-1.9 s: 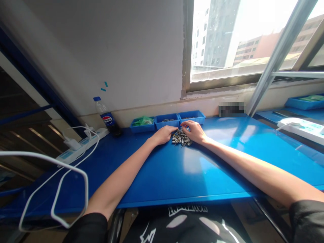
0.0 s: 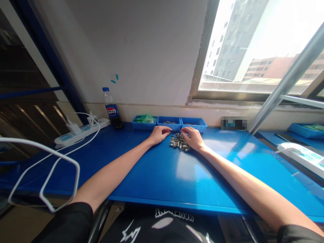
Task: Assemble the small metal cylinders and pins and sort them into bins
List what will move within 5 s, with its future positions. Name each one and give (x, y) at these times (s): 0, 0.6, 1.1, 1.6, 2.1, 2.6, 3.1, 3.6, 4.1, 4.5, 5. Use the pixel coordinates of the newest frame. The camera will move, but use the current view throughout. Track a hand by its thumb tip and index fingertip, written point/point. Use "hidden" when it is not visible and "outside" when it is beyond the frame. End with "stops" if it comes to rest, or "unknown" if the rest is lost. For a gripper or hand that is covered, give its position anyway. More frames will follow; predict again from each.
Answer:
left hand: (169, 133)/(172, 131) (177, 132)/(173, 127) (176, 136)/(180, 134) (176, 137)/(178, 136) (170, 135)/(174, 135) (170, 134)/(173, 132) (176, 132)/(174, 129) (169, 134)/(172, 133) (169, 135)/(173, 133) (174, 133)/(174, 129) (174, 133)/(175, 132)
right hand: (183, 132)/(180, 132) (177, 134)/(177, 134) (189, 126)/(189, 122) (189, 128)/(187, 127) (190, 127)/(187, 127) (189, 128)/(186, 127) (179, 133)/(178, 131) (194, 125)/(193, 119) (192, 127)/(190, 123) (182, 132)/(180, 128) (181, 131)/(179, 132)

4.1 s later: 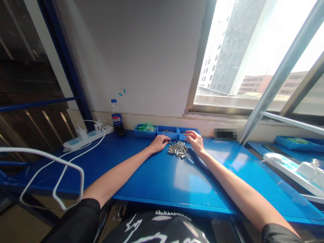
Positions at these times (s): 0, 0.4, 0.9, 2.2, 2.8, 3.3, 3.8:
right hand: (188, 136)/(186, 133) (179, 141)/(177, 137) (178, 139)/(176, 140) (186, 135)/(186, 132) (183, 138)/(182, 136) (176, 142)/(175, 140) (178, 140)/(177, 138)

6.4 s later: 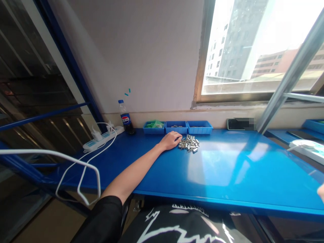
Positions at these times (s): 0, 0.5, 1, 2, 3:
left hand: (183, 138)/(184, 138) (182, 138)/(184, 138) (179, 139)/(182, 137) (183, 128)/(184, 125) (175, 139)/(178, 138)

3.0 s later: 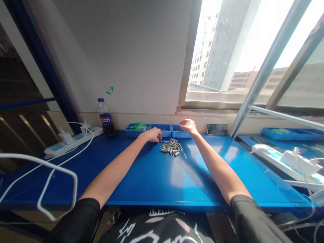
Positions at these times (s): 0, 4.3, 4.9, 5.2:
left hand: (158, 142)/(160, 142) (158, 141)/(159, 142) (164, 134)/(164, 131) (164, 132)/(163, 131)

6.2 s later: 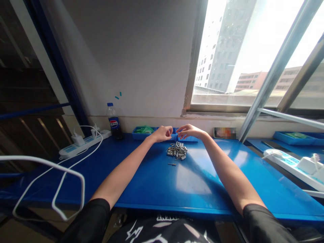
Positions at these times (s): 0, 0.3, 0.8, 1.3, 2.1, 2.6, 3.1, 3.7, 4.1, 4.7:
left hand: (172, 139)/(172, 136) (175, 136)/(174, 134) (177, 133)/(175, 133) (173, 145)/(183, 144) (174, 134)/(175, 132) (176, 132)/(174, 127) (168, 144)/(172, 144) (168, 143)/(172, 140) (173, 136)/(173, 131) (174, 138)/(174, 135)
right hand: (177, 135)/(176, 134) (176, 135)/(175, 134) (178, 132)/(177, 131) (185, 129)/(185, 127) (181, 134)/(180, 132) (177, 131)/(176, 130) (187, 127)/(186, 126) (182, 129)/(181, 128) (178, 131)/(178, 130) (177, 133)/(177, 132)

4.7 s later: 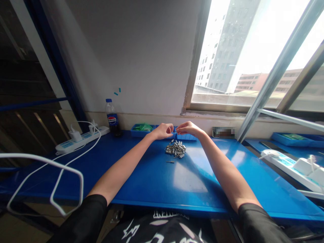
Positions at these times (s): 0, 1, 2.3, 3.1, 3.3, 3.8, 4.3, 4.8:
small metal pin with cylinder: (171, 162) (174, 138) hidden hidden hidden hidden hidden hidden
left hand: (173, 136)/(173, 134) (175, 138)/(175, 137) (166, 146)/(169, 144) (174, 132)/(175, 128) (174, 131)/(174, 128) (171, 144)/(172, 145) (164, 144)/(169, 142) (175, 135)/(177, 129)
right hand: (177, 131)/(176, 131) (179, 129)/(178, 129) (183, 126)/(183, 125) (178, 139)/(175, 138) (175, 135)/(175, 138) (181, 128)/(184, 131) (177, 131)/(180, 132) (176, 134)/(175, 132)

